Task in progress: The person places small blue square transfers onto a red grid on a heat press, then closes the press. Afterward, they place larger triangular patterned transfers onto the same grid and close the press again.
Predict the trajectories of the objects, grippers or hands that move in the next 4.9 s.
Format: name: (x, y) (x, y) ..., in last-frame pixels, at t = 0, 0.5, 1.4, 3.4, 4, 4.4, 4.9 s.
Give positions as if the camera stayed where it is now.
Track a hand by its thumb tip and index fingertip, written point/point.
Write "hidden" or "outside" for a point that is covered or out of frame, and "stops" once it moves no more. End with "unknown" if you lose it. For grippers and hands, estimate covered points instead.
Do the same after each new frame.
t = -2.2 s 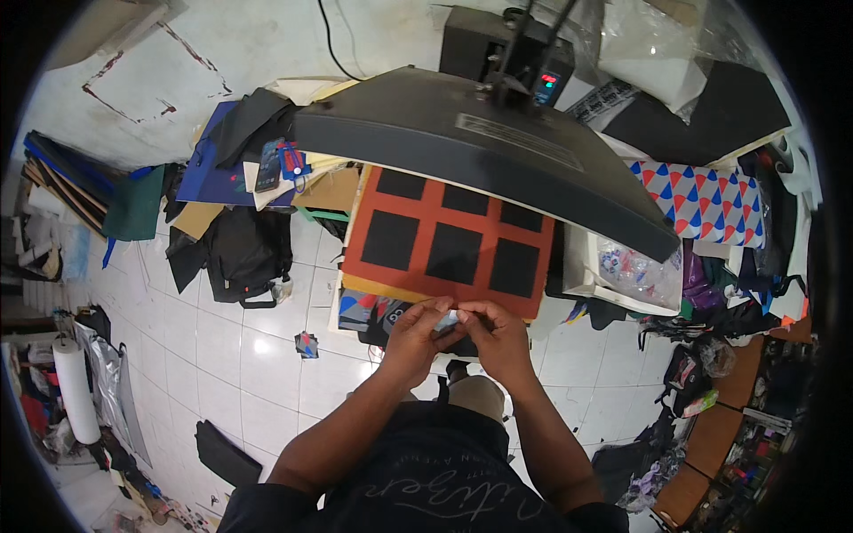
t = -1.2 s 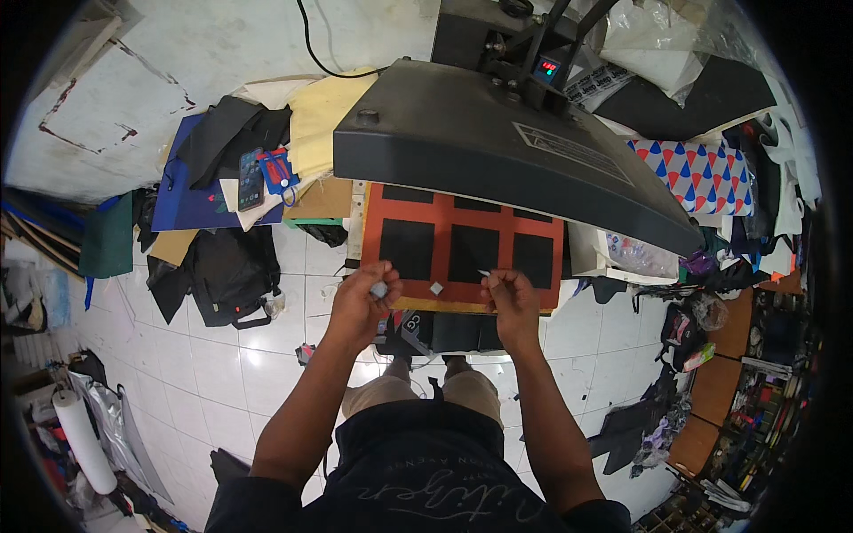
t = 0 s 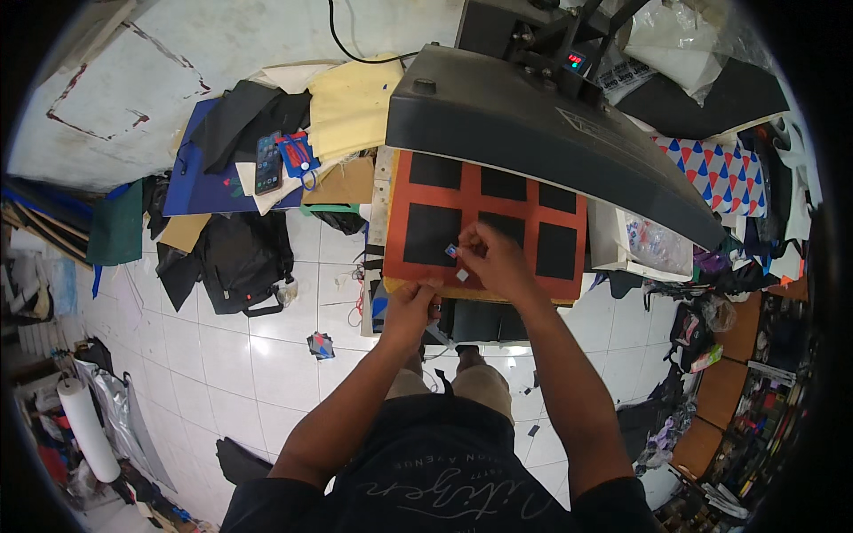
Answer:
left hand: (435, 281)/(440, 287) (447, 274)/(446, 261) (445, 274)/(444, 259) (437, 281)/(438, 262) (438, 279)/(439, 260) (436, 281)/(436, 260) (428, 302)/(432, 297)
right hand: (460, 251)/(465, 243) (455, 251)/(460, 240) (468, 279)/(476, 275) (454, 264)/(457, 258) (463, 256)/(467, 248) (464, 291)/(468, 274) (462, 287)/(466, 277)

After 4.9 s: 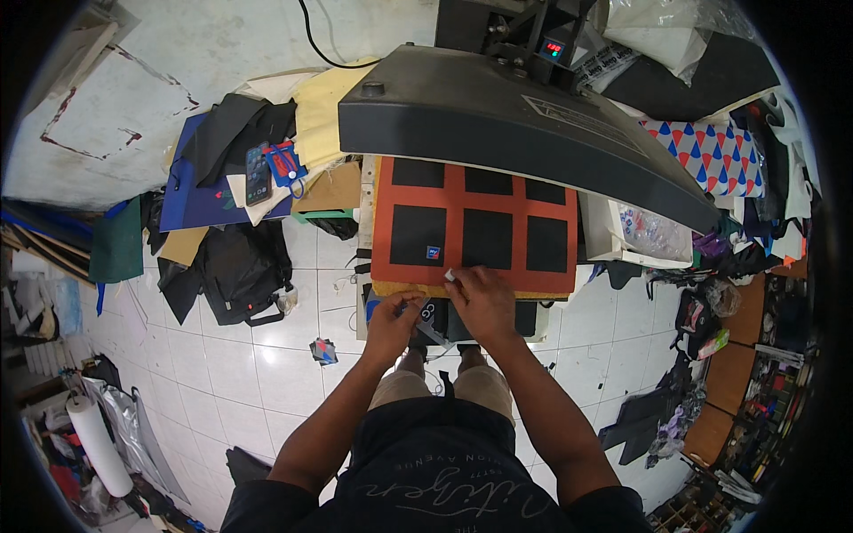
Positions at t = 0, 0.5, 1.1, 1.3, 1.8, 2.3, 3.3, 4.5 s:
stack of small square transfers: hidden hidden hidden (382, 272) (355, 343) (389, 311) (386, 311) hidden
left hand: (418, 303)/(423, 298) (415, 259)/(421, 245) (416, 262)/(422, 247) (397, 262)/(397, 248) (358, 332)/(365, 333) (394, 314)/(392, 306) (380, 322)/(374, 310) (424, 263)/(426, 245)
right hand: (452, 286)/(455, 275) (441, 260)/(446, 251) (441, 260)/(444, 250) (453, 262)/(458, 257) (458, 336)/(459, 330) (453, 361)/(457, 357) (457, 295)/(460, 287) (459, 287)/(459, 282)

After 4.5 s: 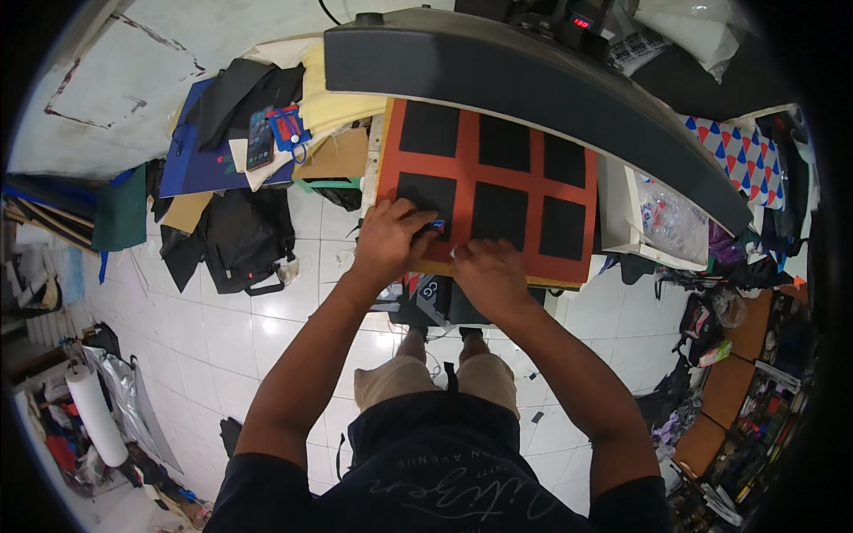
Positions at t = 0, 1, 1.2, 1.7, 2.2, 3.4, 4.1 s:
small blue square transfer: (454, 252) (465, 270) (467, 275) (476, 275) (496, 284) (521, 239) (507, 237)
left hand: (428, 237)/(432, 218) (413, 236)/(412, 219) (435, 285)/(434, 277) (463, 278)/(465, 279) (484, 294)/(483, 284) (494, 286)/(498, 254) (499, 285)/(499, 247)
right hand: (465, 266)/(465, 261) (471, 270)/(470, 259) (473, 285)/(470, 278) (477, 294)/(476, 285) (495, 294)/(493, 291) (526, 238)/(524, 238) (514, 235)/(516, 235)

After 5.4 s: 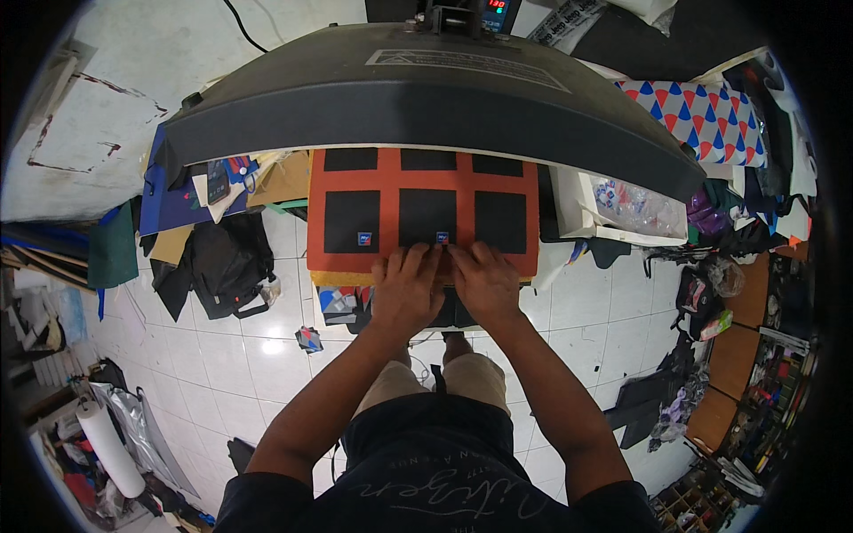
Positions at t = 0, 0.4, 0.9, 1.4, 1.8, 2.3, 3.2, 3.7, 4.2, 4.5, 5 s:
small blue square transfer: hidden hidden hidden hidden hidden hidden (424, 319) (470, 308) (488, 303) (499, 295) (501, 296)
left hand: (437, 289)/(436, 248) (436, 289)/(436, 248) (435, 289)/(436, 249) (374, 346)/(371, 333) (358, 309)/(349, 294) (357, 303)/(352, 296) (421, 335)/(423, 320) (460, 313)/(463, 305) (477, 306)/(477, 301) (486, 305)/(485, 297) (495, 303)/(493, 301)
right hand: (459, 265)/(456, 248) (457, 262)/(456, 245) (461, 261)/(460, 245) (471, 314)/(472, 303) (460, 349)/(461, 343) (447, 346)/(448, 339) (440, 318)/(427, 310) (476, 315)/(474, 304) (497, 310)/(495, 305) (505, 299)/(500, 300) (505, 302)/(504, 299)

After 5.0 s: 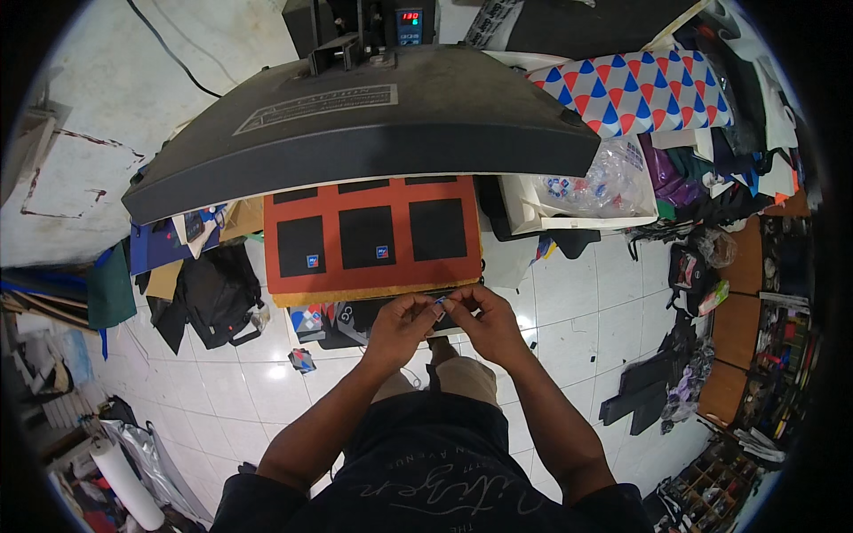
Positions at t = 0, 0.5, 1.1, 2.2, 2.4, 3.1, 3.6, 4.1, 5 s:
small blue square transfer: (441, 301) (466, 247) (454, 246) stops
small blue square transfer: hidden hidden hidden hidden hidden (422, 305) (390, 289) (319, 184) (320, 190)
small blue square transfer: hidden (444, 313) (425, 323) (423, 327) (418, 325) (426, 318) (397, 327) (333, 350) (334, 354)
left hand: (439, 308)/(440, 306) (438, 316)/(439, 314) (421, 326)/(421, 325) (419, 331)/(418, 327) (416, 329)/(415, 325) (420, 311)/(425, 315) (393, 329)/(394, 319) (330, 353)/(331, 345) (331, 356)/(332, 348)
right hand: (450, 306)/(451, 303) (469, 247)/(474, 244) (463, 245)/(466, 240) (464, 245)/(464, 239) (479, 231)/(481, 225) (435, 307)/(435, 300) (402, 283)/(403, 283) (331, 164)/(340, 159) (334, 179)/(341, 174)

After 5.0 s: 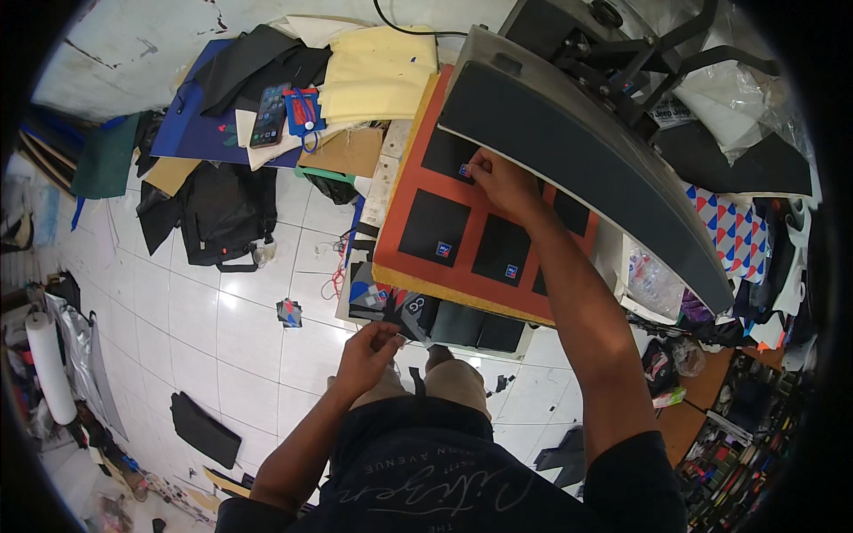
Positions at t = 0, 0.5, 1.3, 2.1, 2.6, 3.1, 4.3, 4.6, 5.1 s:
small blue square transfer: (401, 340) (403, 333) (405, 331) (402, 332) (426, 290) (443, 296) (525, 197) stops
left hand: (399, 342)/(398, 332) (402, 335)/(400, 325) (404, 331)/(401, 323) (402, 334)/(398, 325) (417, 289)/(417, 278) (434, 301)/(433, 285) (377, 344)/(373, 334) (375, 353)/(370, 343) (377, 355)/(371, 345)
right hand: (474, 165)/(480, 164) (474, 158)/(483, 158) (473, 167)/(478, 156) (486, 169)/(493, 159) (452, 294)/(448, 282) (450, 310)/(449, 299) (548, 178)/(557, 162) (542, 180)/(550, 165) (537, 185)/(544, 167)

